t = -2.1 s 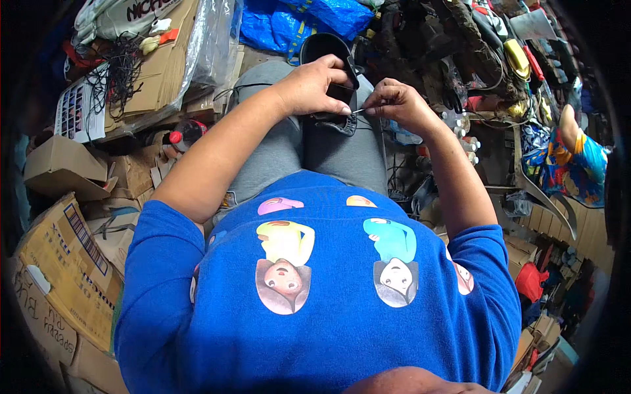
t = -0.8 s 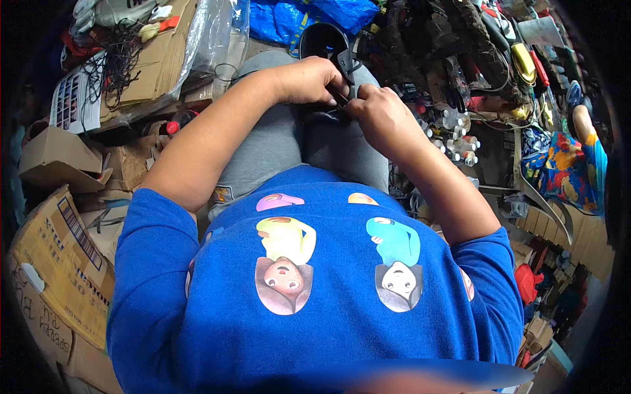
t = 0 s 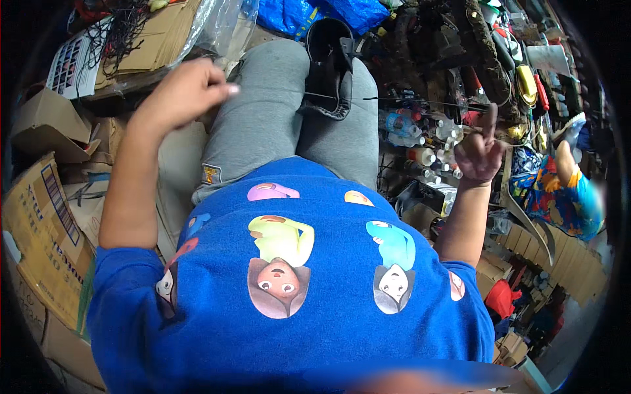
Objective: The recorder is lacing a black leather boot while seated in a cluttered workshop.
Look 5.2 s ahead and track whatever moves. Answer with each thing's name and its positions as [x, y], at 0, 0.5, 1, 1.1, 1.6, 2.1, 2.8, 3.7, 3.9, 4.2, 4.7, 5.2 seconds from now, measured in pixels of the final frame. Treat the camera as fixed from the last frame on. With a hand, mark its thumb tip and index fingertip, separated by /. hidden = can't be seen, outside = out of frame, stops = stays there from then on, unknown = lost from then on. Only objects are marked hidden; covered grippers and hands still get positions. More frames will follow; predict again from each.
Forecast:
thin black lace with metal tips: [355, 98] [321, 92] [293, 78] [289, 76] [286, 70] [360, 107] [357, 105] [352, 102] stops
left hand: [237, 91]/[228, 94] [241, 17]/[226, 48] [321, 126]/[329, 105] [324, 125]/[334, 108] [320, 120]/[335, 108] [341, 80]/[347, 46] [347, 88]/[353, 83] [336, 86]/[352, 83] [341, 86]/[354, 83] [340, 86]/[353, 83] [341, 90]/[356, 80] [347, 89]/[357, 80]
right hand: [497, 136]/[477, 100] [403, 140]/[409, 148] [400, 101]/[401, 94] [365, 105]/[373, 100] [390, 121]/[402, 127] [379, 116]/[368, 104] [374, 116]/[366, 104] [373, 116]/[362, 102] [373, 111]/[361, 99] [371, 113]/[362, 102] [368, 108]/[358, 99] [370, 106]/[362, 97]

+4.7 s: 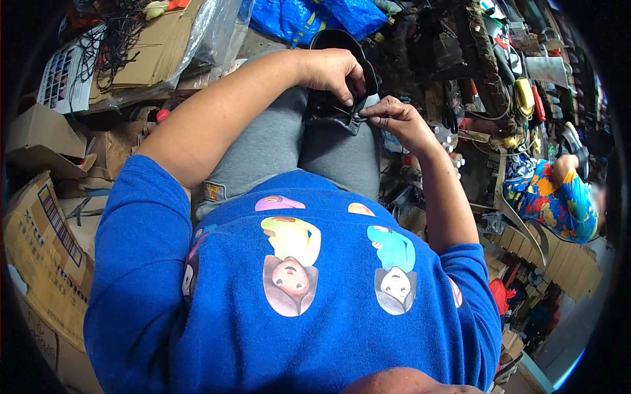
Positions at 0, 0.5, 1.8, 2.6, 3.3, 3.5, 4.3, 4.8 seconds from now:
thin black lace with metal tips: [357, 115] [357, 114] [355, 116] [353, 115] [351, 112] [332, 106] [327, 103] [342, 113]
left hand: [345, 105]/[359, 94] [351, 104]/[361, 94] [340, 102]/[358, 100] [342, 105]/[357, 102] [342, 110]/[353, 96] [318, 67]/[338, 67] [292, 116]/[301, 109] [312, 111]/[329, 110]
right hand: [370, 122]/[360, 113] [372, 121]/[365, 112] [370, 128]/[366, 118] [370, 126]/[362, 116] [359, 120]/[358, 112] [366, 125]/[360, 114] [373, 139]/[359, 124] [383, 129]/[361, 116]

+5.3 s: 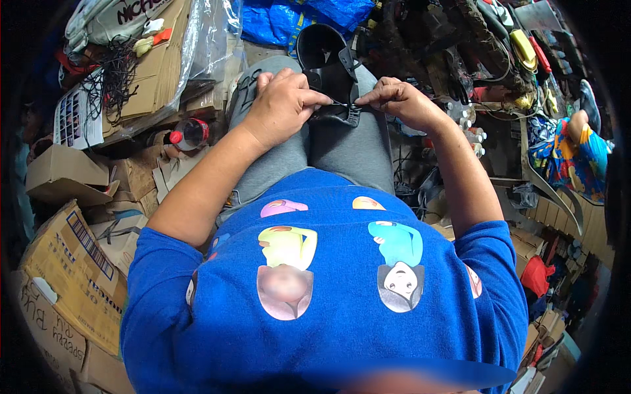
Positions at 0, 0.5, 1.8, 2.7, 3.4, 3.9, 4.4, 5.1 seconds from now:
thin black lace with metal tips: [341, 103] [347, 104] [366, 101] [312, 97] [347, 106] [341, 107] [337, 109] [362, 103]
left hand: [310, 106]/[326, 102] [318, 111]/[328, 102] [329, 103]/[334, 100] [241, 103]/[243, 102] [297, 119]/[307, 117] [192, 81]/[208, 75] [24, 174]/[19, 159] [343, 104]/[343, 91]
right hand: [379, 109]/[359, 104] [370, 116]/[358, 103] [397, 103]/[398, 99] [417, 71]/[416, 74] [402, 86]/[384, 70] [402, 119]/[399, 115] [476, 157]/[477, 157] [373, 103]/[364, 96]

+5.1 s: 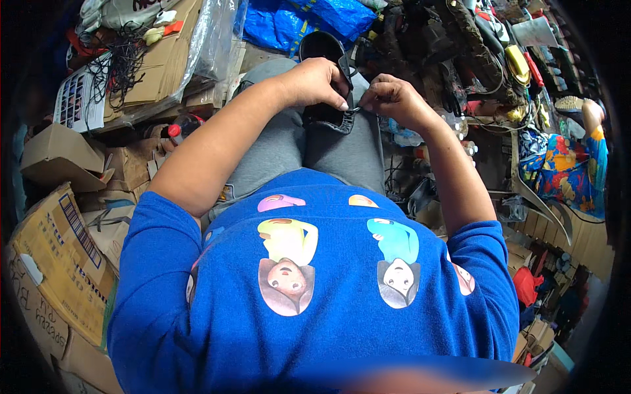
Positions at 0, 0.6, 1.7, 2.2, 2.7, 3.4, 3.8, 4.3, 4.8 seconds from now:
thin black lace with metal tips: [358, 108] [350, 111] [348, 108] [351, 111] [312, 90] [286, 87] [361, 114] [358, 110] [355, 110]
left hand: [340, 108]/[340, 96] [333, 112]/[346, 106] [290, 135]/[294, 110] [265, 34]/[269, 65] [215, 42]/[225, 62] [320, 128]/[332, 115] [313, 99]/[316, 85] [340, 91]/[336, 75] [336, 89]/[349, 88]
right hand: [369, 109]/[361, 102] [364, 123]/[354, 114] [459, 100]/[429, 89] [386, 119]/[391, 119] [411, 127]/[399, 133] [360, 117]/[366, 113] [390, 116]/[382, 104] [373, 113]/[362, 102] [372, 114]/[362, 103]

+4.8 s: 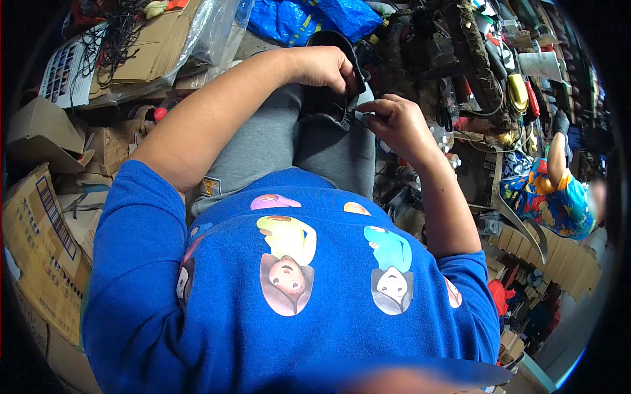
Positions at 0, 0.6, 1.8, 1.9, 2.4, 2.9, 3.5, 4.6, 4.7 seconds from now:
thin black lace with metal tips: [355, 115] [354, 112] [346, 109] [346, 108] [325, 102] [339, 108] [338, 108] [345, 109] [346, 110]
left hand: [339, 92]/[351, 92] [342, 96]/[353, 93] [337, 101]/[349, 93] [336, 103]/[347, 95] [284, 99]/[304, 95] [311, 107]/[325, 103] [313, 105]/[323, 104] [327, 110]/[325, 101] [327, 111]/[328, 101]
right hand: [371, 122]/[363, 110] [368, 115]/[363, 107] [353, 115]/[350, 109] [356, 114]/[354, 106] [361, 130]/[351, 115] [369, 128]/[354, 113] [367, 120]/[353, 110] [354, 117]/[346, 104] [353, 118]/[346, 107]

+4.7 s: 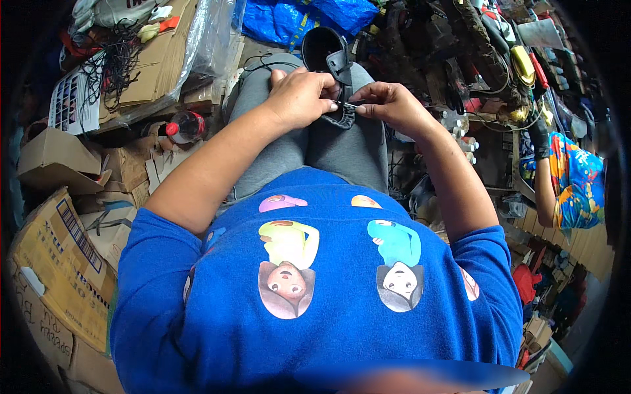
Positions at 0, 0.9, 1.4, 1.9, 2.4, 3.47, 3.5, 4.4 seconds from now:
thin black lace with metal tips: [350, 103] [348, 101] [350, 110] [364, 116] [371, 103] [348, 101] [323, 103] [359, 98]
left hand: [331, 107]/[331, 97] [328, 106]/[326, 93] [335, 110]/[336, 104] [329, 101]/[331, 99] [326, 105]/[333, 102] [277, 107]/[288, 106] [251, 98]/[262, 94] [344, 93]/[344, 60]
right hand: [358, 111]/[349, 101] [356, 109]/[349, 98] [357, 114]/[361, 111] [372, 133]/[379, 127] [398, 82]/[397, 71] [381, 109]/[381, 105] [380, 119]/[384, 112] [371, 99]/[365, 91]

